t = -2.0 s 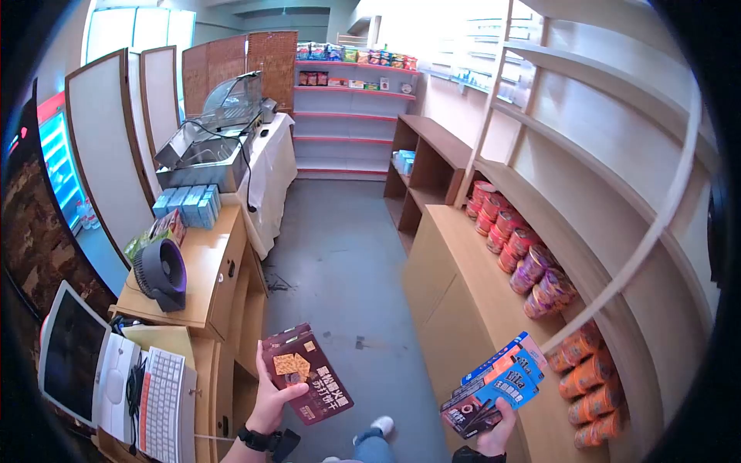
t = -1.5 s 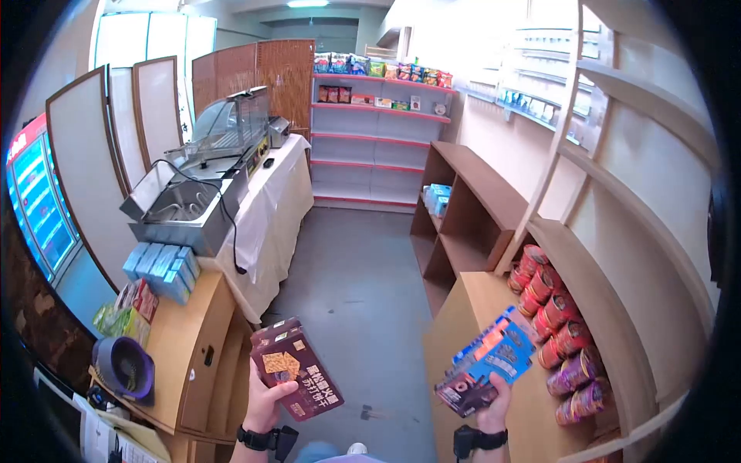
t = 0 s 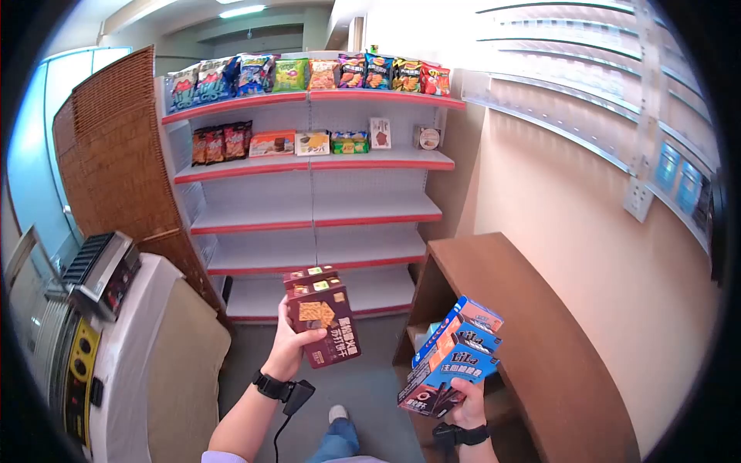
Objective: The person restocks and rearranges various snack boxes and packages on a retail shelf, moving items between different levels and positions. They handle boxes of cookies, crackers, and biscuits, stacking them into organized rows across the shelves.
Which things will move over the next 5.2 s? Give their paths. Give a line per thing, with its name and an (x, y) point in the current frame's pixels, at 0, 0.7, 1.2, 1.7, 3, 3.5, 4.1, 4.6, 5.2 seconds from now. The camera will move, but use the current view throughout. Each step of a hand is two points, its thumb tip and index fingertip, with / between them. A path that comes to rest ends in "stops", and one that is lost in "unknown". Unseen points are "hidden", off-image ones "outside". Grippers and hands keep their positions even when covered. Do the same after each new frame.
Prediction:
bunch of maroon cracker boxes: (322, 317) (407, 148) (409, 139) (406, 138) (403, 135) (403, 135) (403, 135) hidden hidden
bunch of light blue and orange wafer roll boxes: (452, 360) (467, 218) (453, 180) (449, 178) (446, 189) (391, 193) (237, 211) (208, 198) (212, 197)
left hand: (326, 331)/(304, 293) (411, 147)/(397, 140) (411, 138)/(398, 134) (408, 136)/(394, 131) (417, 144)/(412, 128) (364, 207)/(362, 205) (219, 276)/(216, 278) (200, 279)/(198, 283) (199, 290)/(197, 294)
right hand: (453, 379)/(460, 355) (474, 251)/(478, 248) (463, 208)/(468, 208) (460, 208)/(465, 209) (459, 215)/(459, 217) (405, 206)/(405, 209) (247, 217)/(247, 217) (207, 197)/(217, 186) (208, 199)/(218, 192)

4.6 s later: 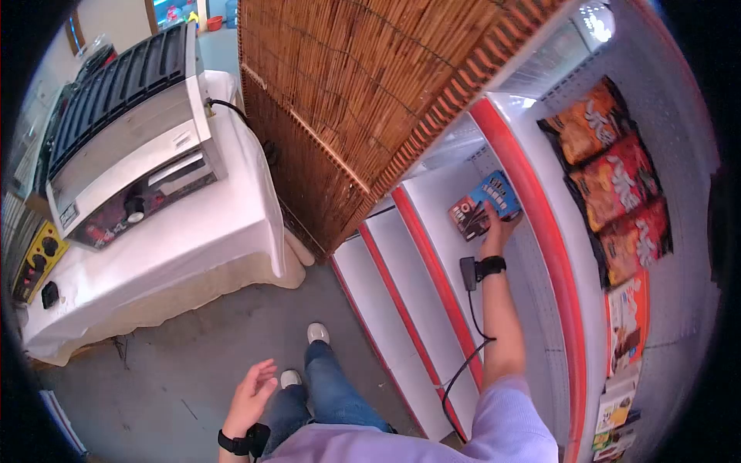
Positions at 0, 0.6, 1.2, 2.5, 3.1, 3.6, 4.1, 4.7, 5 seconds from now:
bunch of light blue and orange wafer roll boxes: (485, 205) (489, 187) (487, 186) outside hidden hidden hidden hidden hidden
left hand: (276, 381)/(272, 362) (270, 356)/(269, 340) (270, 372)/(269, 358) outside unknown
right hand: (485, 204)/(516, 201) (482, 189)/(504, 192) (481, 186)/(511, 193) (180, 397)/(173, 376) unknown

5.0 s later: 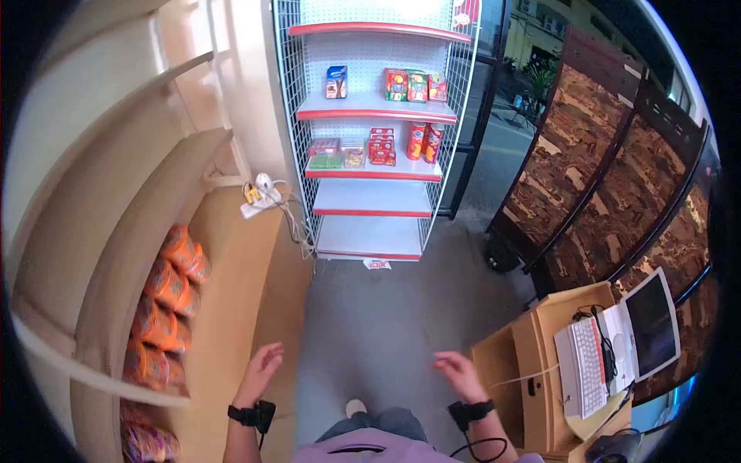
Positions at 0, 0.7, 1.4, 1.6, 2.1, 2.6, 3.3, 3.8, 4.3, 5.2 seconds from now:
bunch of dark blue Oreo wafer boxes: (336, 82) (336, 82) (336, 81) (336, 83) (344, 87) (329, 106) (321, 122) (325, 117) (328, 113) (350, 126)
pair of red bear biscuit boxes: (396, 86) (396, 86) (396, 86) (396, 86) (396, 86) (396, 86) (394, 83) (394, 84) (389, 80) (364, 150)
left hand: (282, 360)/(282, 347) (324, 89)/(325, 82) (335, 79)/(323, 81) (333, 82)/(329, 83) (337, 94)/(338, 93) (328, 104)/(324, 107) (322, 119)/(314, 124) (324, 114)/(317, 118) (330, 111)/(322, 113) (354, 131)/(350, 134)
right hand: (441, 365)/(435, 359) (380, 130)/(376, 129) (339, 78)/(353, 80) (339, 78)/(347, 83) (357, 80)/(355, 78) (398, 81)/(394, 63) (391, 82)/(388, 68) (392, 85)/(385, 67) (392, 80)/(383, 66) (366, 67)/(362, 61)

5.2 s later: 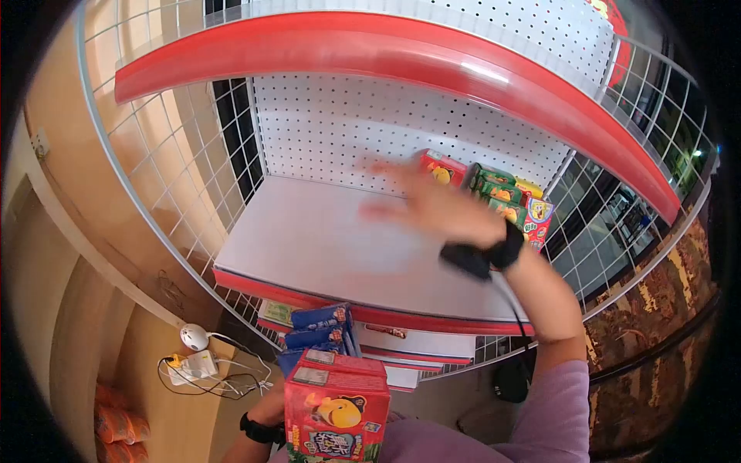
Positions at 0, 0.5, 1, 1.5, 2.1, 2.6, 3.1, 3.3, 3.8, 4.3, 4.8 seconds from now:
bunch of dark blue Oreo wafer boxes: (318, 341) (301, 368) (257, 438) hidden hidden hidden hidden hidden hidden hidden hidden
pair of red bear biscuit boxes: (336, 411) (339, 434) outside outside hidden hidden hidden hidden hidden hidden hidden
single red bear biscuit box: (442, 174) (413, 186) outside hidden hidden hidden hidden hidden hidden hidden hidden
left hand: (317, 394)/(317, 359) (305, 425)/(305, 392) outside/(272, 450) unknown
right hand: (379, 229)/(374, 179) (428, 190)/(425, 151) outside unknown

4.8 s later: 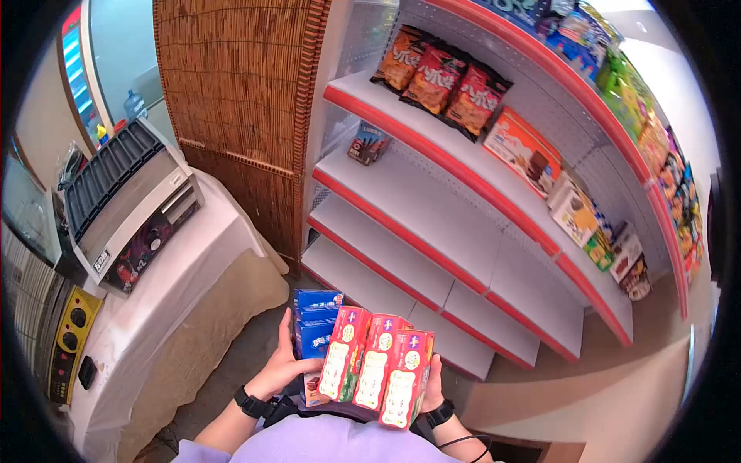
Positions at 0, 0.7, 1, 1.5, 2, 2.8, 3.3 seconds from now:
bunch of dark blue Oreo wafer boxes: (316, 341) (413, 215) (431, 215) (393, 193) (382, 196) (365, 207) (373, 206)
pair of red bear biscuit boxes: (361, 357) (438, 232) (453, 248) (448, 238) (450, 217) stops
single red bear biscuit box: (406, 377) (461, 246) (476, 258) (477, 255) (481, 237) stops
left hand: (324, 362)/(288, 310) (424, 212)/(408, 194) (444, 195)/(436, 190) (392, 180)/(382, 183) (368, 188)/(385, 195) (359, 206)/(364, 208) (368, 217)/(360, 204)
right hand: (434, 357)/(396, 351) (479, 236)/(463, 228) (489, 241)/(479, 238) (487, 236)/(492, 235) (390, 226)/(357, 230) (374, 210)/(379, 207) (382, 214)/(373, 216)

